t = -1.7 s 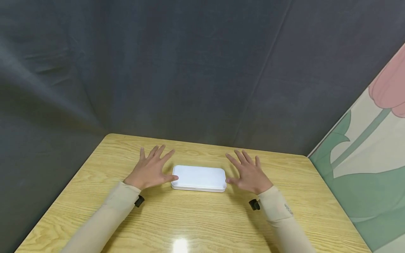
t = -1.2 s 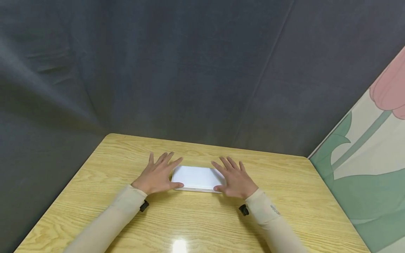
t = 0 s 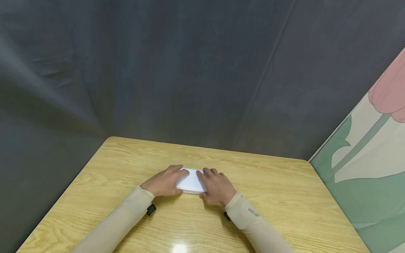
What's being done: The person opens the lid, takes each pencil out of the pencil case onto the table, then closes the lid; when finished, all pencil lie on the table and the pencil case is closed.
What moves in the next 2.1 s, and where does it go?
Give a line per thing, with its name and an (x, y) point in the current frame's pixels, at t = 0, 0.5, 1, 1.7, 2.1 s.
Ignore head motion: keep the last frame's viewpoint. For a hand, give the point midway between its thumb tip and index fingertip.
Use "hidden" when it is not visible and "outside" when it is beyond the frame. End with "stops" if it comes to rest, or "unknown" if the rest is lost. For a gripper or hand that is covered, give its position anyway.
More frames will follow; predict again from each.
left hand: (191, 183) (189, 180) (190, 181) (187, 179) (184, 177)
right hand: (203, 183) (205, 183) (204, 182) (205, 184) (220, 184)

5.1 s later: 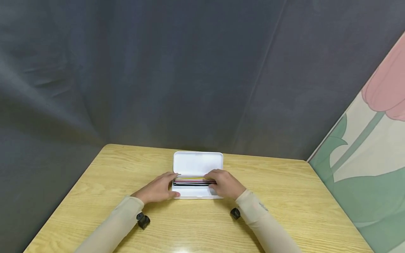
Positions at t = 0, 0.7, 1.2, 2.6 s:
yellow pencil: hidden hidden (197, 179) (225, 163)
right hand: (210, 182) (211, 183) (211, 182) (236, 170)

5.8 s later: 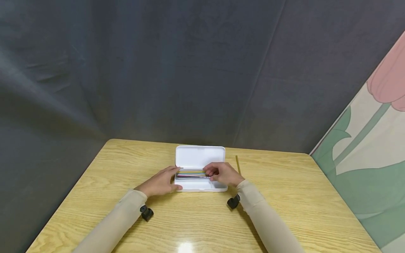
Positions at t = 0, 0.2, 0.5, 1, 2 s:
black pencil: hidden (199, 177) (199, 176) (204, 168) (222, 149)
right hand: (211, 176) (211, 176) (211, 175) (216, 170) (227, 152)

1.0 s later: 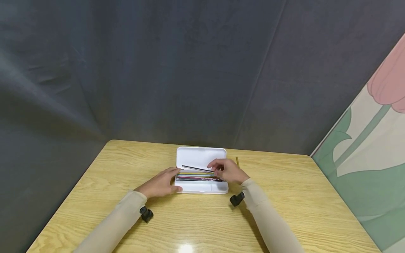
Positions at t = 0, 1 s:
black pencil: (204, 169) (223, 150)
right hand: (216, 171) (227, 153)

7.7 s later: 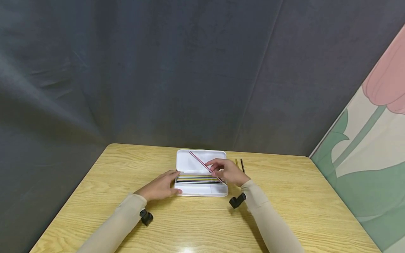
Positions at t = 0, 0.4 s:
red pencil: (208, 169) (214, 162)
right hand: (214, 170) (218, 163)

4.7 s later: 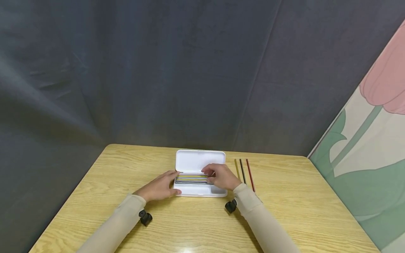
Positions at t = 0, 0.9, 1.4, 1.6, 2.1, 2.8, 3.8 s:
dark green pencil: hidden (198, 182) (199, 183) (199, 183) (198, 182) (207, 166) (257, 156)
right hand: (209, 177) (209, 182) (209, 182) (209, 183) (209, 182) (213, 168) (261, 155)

